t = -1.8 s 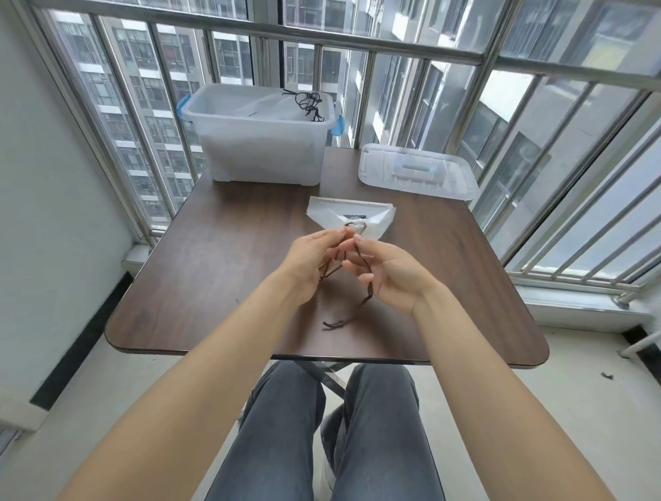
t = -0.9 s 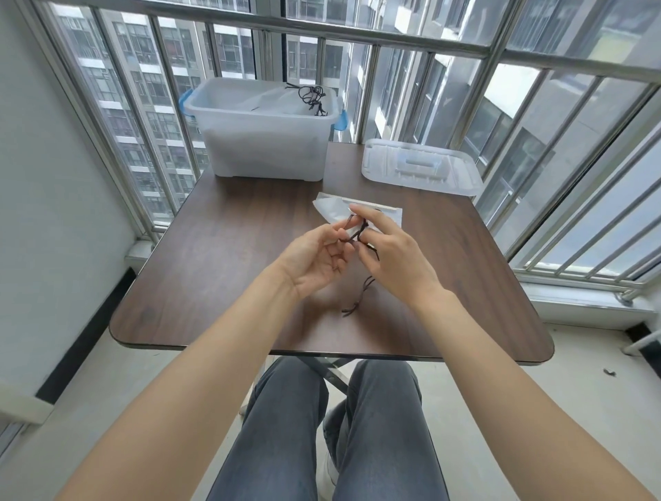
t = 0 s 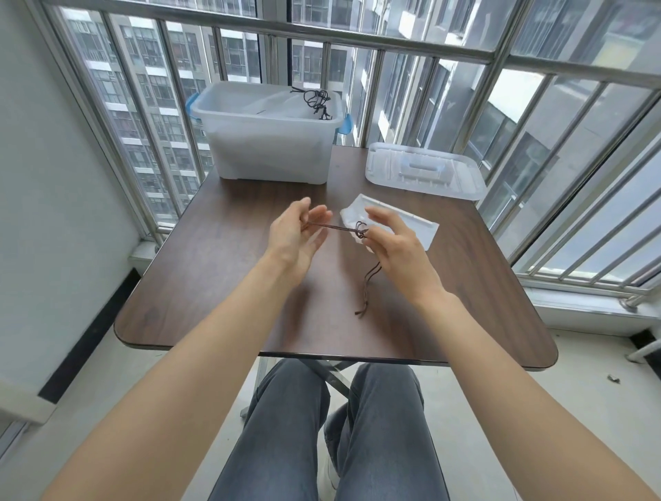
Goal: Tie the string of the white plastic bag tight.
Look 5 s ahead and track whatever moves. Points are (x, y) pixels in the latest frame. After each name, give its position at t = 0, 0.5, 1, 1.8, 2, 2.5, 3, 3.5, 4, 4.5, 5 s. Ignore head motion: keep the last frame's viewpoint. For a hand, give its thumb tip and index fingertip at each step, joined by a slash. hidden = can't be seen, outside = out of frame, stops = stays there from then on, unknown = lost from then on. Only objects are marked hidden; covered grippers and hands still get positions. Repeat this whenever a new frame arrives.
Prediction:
white drawstring plastic bag: (384, 222) (374, 217) (377, 220) (364, 234) (365, 231) (364, 228) (362, 225) (363, 225) (363, 229) (361, 232) (371, 235)
left hand: (311, 203)/(306, 216) (356, 242)/(348, 243) (320, 229)/(321, 232) (351, 205)/(346, 215) (368, 215)/(363, 238) (351, 221)/(366, 222) (357, 232)/(373, 228) (358, 233)/(350, 219) (346, 235)/(360, 236) (347, 228)/(358, 228) (352, 230)/(367, 240)
right hand: (367, 241)/(365, 244) (385, 237)/(387, 243) (390, 235)/(392, 250) (367, 244)/(366, 252) (363, 233)/(371, 247) (371, 220)/(365, 221) (362, 229)/(362, 228) (362, 222)/(356, 230) (363, 231)/(357, 235) (371, 228)/(366, 224) (374, 231)/(376, 241)

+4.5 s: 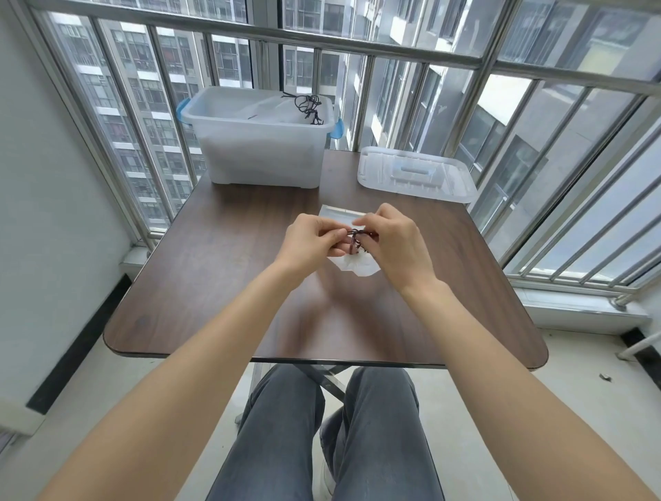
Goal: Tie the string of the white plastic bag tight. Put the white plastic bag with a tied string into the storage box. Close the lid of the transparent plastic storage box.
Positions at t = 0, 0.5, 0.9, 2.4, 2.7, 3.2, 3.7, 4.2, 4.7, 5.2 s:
white drawstring plastic bag: (353, 236) (363, 239) (367, 237) (340, 214) (361, 195) (311, 51) (282, 122) (280, 139) (276, 136) (253, 124)
left hand: (339, 232)/(350, 232) (344, 234)/(359, 244) (340, 245)/(345, 245) (317, 224)/(315, 197) (315, 196)/(308, 180) outside/(252, 7) (262, 95)/(246, 116) (238, 113)/(233, 115) (239, 106)/(235, 110) (320, 82)/(317, 86)
right hand: (363, 232)/(358, 228) (366, 235)/(368, 245) (369, 254)/(367, 252) (356, 230)/(354, 227) (395, 183)/(394, 165) (367, 72)/(362, 72) (293, 95)/(311, 87) (292, 132)/(305, 135) (286, 126)/(299, 129) (351, 113)/(350, 110)

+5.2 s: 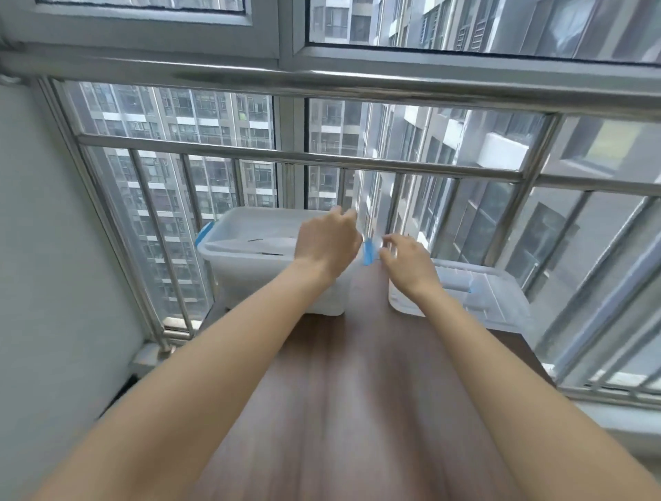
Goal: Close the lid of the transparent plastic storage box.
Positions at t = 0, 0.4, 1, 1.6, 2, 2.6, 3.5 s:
clear box lid with blue handle: (460, 293) (459, 294) (461, 278) (332, 228) (296, 218) (296, 233) (295, 235)
left hand: (350, 223)/(346, 224) (416, 318)/(421, 303) (448, 231)/(443, 217) (285, 169)/(276, 126) (272, 209)/(260, 184) (269, 225)/(266, 215) (213, 225)/(215, 220)
right hand: (384, 245)/(381, 238) (457, 328)/(458, 317) (523, 269)/(580, 255) (431, 246)/(438, 216) (375, 224)/(372, 222) (362, 233)/(363, 237) (361, 235)/(364, 231)

